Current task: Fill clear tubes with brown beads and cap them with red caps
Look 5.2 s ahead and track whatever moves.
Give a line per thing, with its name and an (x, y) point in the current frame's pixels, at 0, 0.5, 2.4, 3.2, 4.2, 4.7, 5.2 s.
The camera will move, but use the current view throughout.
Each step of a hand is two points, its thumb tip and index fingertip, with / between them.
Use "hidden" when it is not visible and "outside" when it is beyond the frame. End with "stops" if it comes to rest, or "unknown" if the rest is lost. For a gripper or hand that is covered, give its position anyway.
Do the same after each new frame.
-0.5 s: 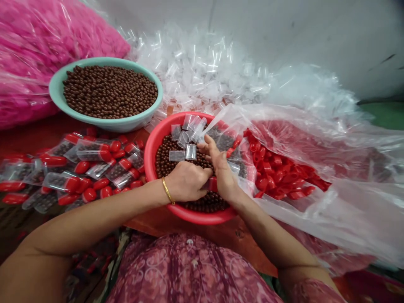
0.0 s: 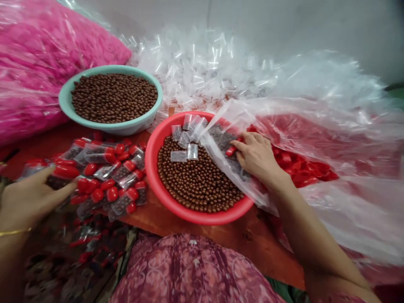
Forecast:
clear plastic tube: (193, 151) (193, 151) (211, 169) (206, 174) (208, 191) hidden hidden
red cap: hidden hidden (234, 158) (214, 172) (215, 191) hidden hidden
clear plastic tube: (179, 157) (179, 157) (179, 157) (179, 157) (179, 157) (179, 157) (193, 152)

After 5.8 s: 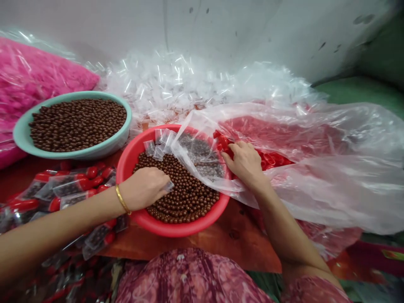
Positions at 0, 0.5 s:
left hand: (165, 191)/(161, 190) (189, 183)/(192, 179)
right hand: (223, 151)/(227, 151) (239, 166)/(235, 161)

